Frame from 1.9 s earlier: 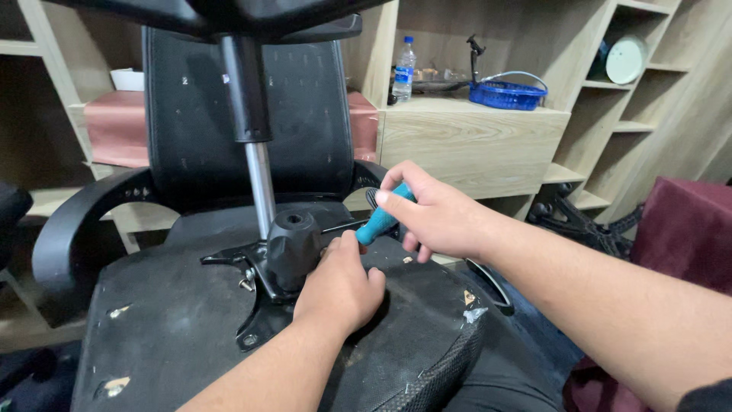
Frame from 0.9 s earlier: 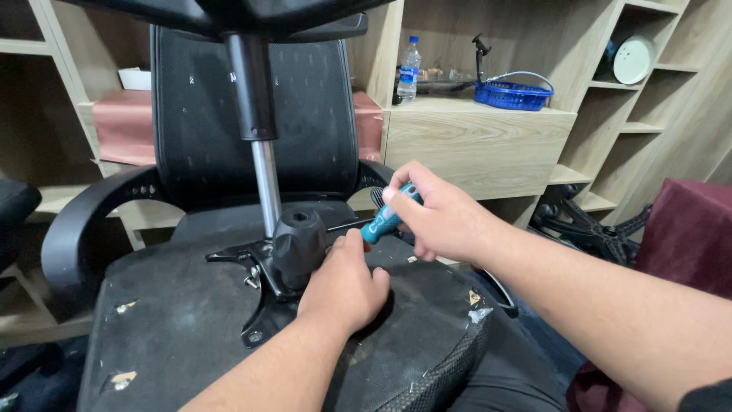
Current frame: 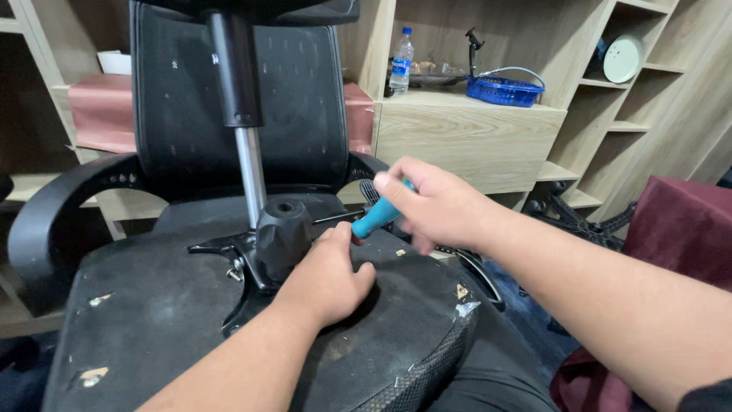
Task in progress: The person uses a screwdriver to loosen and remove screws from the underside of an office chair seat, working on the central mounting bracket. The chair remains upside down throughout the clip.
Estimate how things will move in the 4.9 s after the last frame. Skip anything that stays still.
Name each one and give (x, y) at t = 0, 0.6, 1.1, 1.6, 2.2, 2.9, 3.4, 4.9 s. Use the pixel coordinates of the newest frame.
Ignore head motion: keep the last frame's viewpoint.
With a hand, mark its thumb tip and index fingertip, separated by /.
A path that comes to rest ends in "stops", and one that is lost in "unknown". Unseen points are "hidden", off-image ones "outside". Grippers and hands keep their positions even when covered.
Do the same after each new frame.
teal-handled screwdriver: (373, 219) (371, 231) (368, 227) (370, 226) (369, 228) (364, 228) (411, 211) (392, 170)
left hand: (370, 266)/(353, 243) (371, 274)/(355, 254) (369, 273)/(354, 250) (369, 273)/(353, 250) (369, 274)/(352, 252) (368, 272)/(350, 249) (445, 251)/(383, 157) (409, 292)/(378, 259)
right hand: (386, 189)/(390, 197) (388, 199)/(384, 211) (388, 196)/(387, 202) (388, 186)/(386, 205) (386, 199)/(381, 202) (381, 209)/(365, 182) (398, 229)/(385, 215) (405, 175)/(399, 162)

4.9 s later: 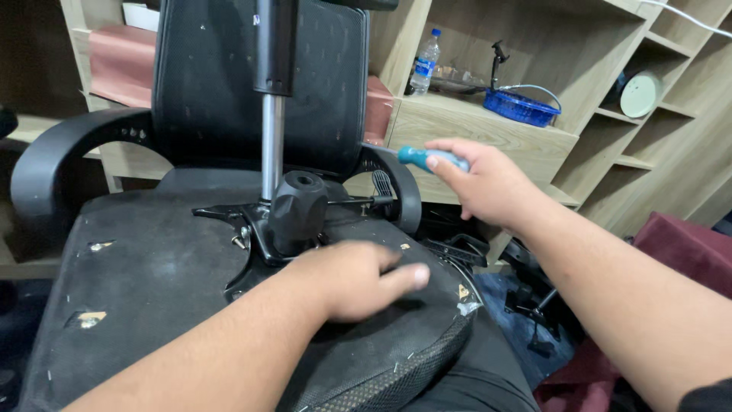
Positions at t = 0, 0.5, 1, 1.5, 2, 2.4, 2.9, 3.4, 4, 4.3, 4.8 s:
teal-handled screwdriver: (416, 157) (388, 204) (390, 209) (392, 203) (395, 205) (394, 206) (394, 205) (387, 210) (399, 192) (376, 164) (194, 96)
left hand: (420, 279)/(388, 245) (369, 239)/(375, 195) (372, 250)/(375, 210) (380, 259)/(366, 216) (381, 262)/(367, 217) (380, 263)/(366, 218) (380, 262)/(366, 225) (377, 262)/(362, 230) (406, 222)/(390, 172) (384, 182)/(377, 147) (227, 104)/(200, 79)
right hand: (430, 163)/(424, 150) (409, 168)/(407, 176) (411, 179)/(411, 176) (415, 191)/(419, 173) (422, 185)/(417, 175) (427, 188)/(419, 176) (409, 182)/(406, 171) (398, 186)/(397, 176) (396, 192)/(381, 172) (399, 172)/(392, 111) (368, 282)/(350, 249)

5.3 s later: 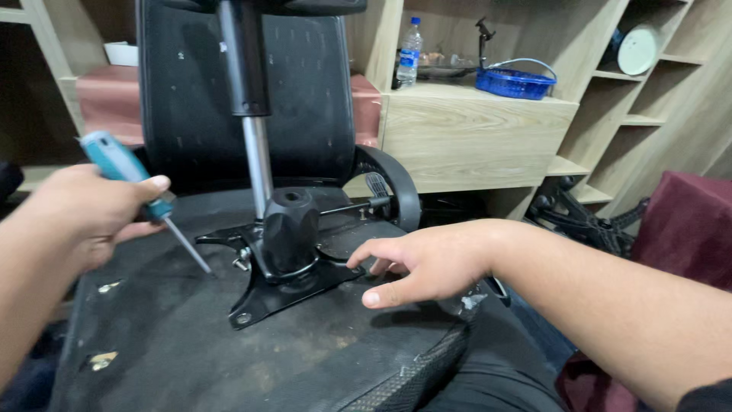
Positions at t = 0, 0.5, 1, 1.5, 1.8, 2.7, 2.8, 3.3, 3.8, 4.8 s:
teal-handled screwdriver: (149, 200) (146, 236) (174, 211) (198, 202) (195, 206) (190, 204) (186, 208) (194, 207) (203, 201) (187, 211)
left hand: (155, 182)/(142, 192) (151, 223)/(131, 229) (157, 153)/(136, 176) (191, 151)/(172, 167) (188, 158)/(150, 162) (187, 143)/(155, 156) (181, 150)/(144, 169) (190, 141)/(149, 167) (188, 153)/(201, 147) (196, 154)/(153, 176)
right hand: (370, 303)/(350, 265) (371, 309)/(351, 267) (368, 318)/(348, 272) (370, 318)/(350, 273) (369, 318)/(349, 273) (368, 322)/(348, 281) stops

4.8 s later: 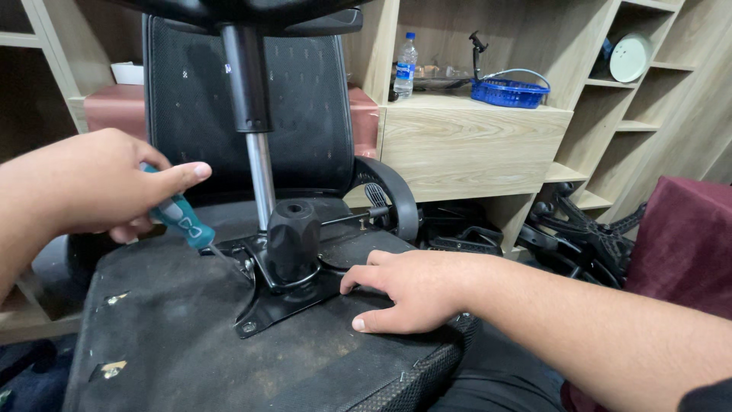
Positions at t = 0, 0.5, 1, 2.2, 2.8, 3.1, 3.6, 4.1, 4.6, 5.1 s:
teal-handled screwdriver: (191, 227) (206, 216) (201, 220) (196, 223) (196, 219) (196, 221) (192, 223) (202, 220) (207, 223) (214, 225)
left hand: (200, 172)/(158, 193) (197, 191)/(208, 165) (188, 186)/(172, 159) (186, 174)/(186, 183) (182, 173)/(175, 171) (187, 167)/(165, 197) (189, 179)/(155, 175) (211, 168)/(203, 171) (195, 180)/(176, 179) (207, 170)/(188, 168)

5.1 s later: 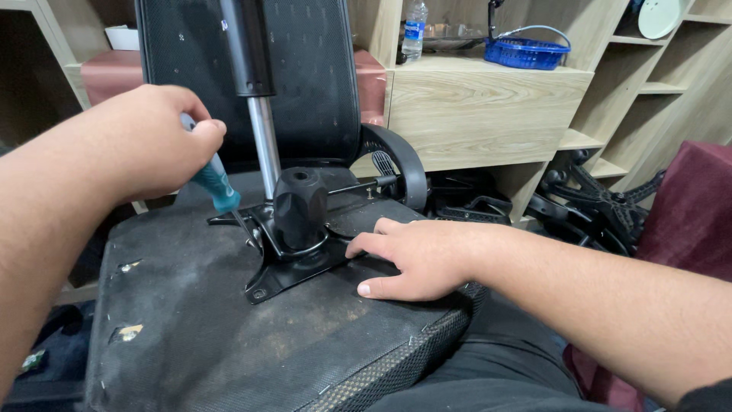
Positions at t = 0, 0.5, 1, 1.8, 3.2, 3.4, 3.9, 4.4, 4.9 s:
teal-handled screwdriver: (220, 191) (205, 196) (188, 200) (200, 191) (196, 196) (193, 196) (191, 200) (196, 200) (202, 197)
left hand: (210, 133)/(190, 132) (193, 138)/(169, 154) (177, 130)/(157, 177) (190, 143)/(179, 149) (166, 142)/(151, 166) (168, 139)/(152, 173) (175, 147)/(119, 182) (173, 156)/(124, 185) (182, 152)/(157, 164)
right hand: (364, 296)/(349, 256) (364, 296)/(349, 256) (364, 295)/(350, 257) (324, 346)/(293, 294) (349, 313)/(385, 298) (344, 323)/(388, 304) (368, 277)/(358, 226) (360, 275)/(373, 164) (344, 307)/(370, 306)

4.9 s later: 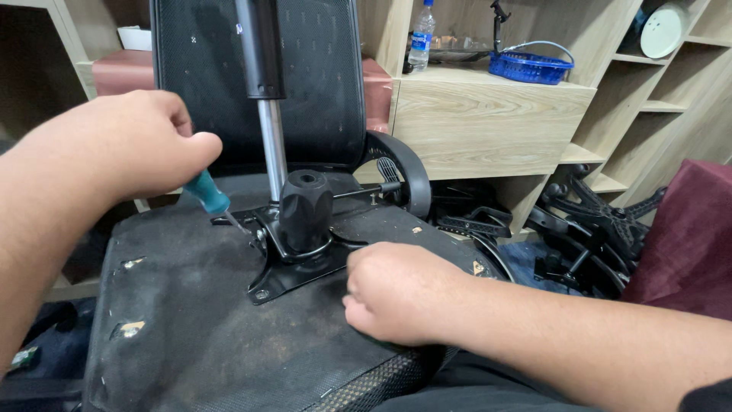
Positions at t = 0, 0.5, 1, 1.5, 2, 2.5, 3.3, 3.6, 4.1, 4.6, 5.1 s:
left hand: (193, 151)/(168, 162) (199, 135)/(177, 152) (226, 148)/(218, 147) (207, 146)/(171, 157) (216, 160)/(199, 106) (206, 151)/(190, 133) (202, 146)/(190, 153) (203, 148)/(197, 149) (188, 149)/(184, 143) (186, 149)/(173, 139) (199, 157)/(152, 168)
right hand: (347, 311)/(372, 311) (354, 329)/(323, 283) (347, 311)/(329, 262) (353, 281)/(349, 237) (349, 306)/(334, 257) (342, 312)/(327, 261) stops

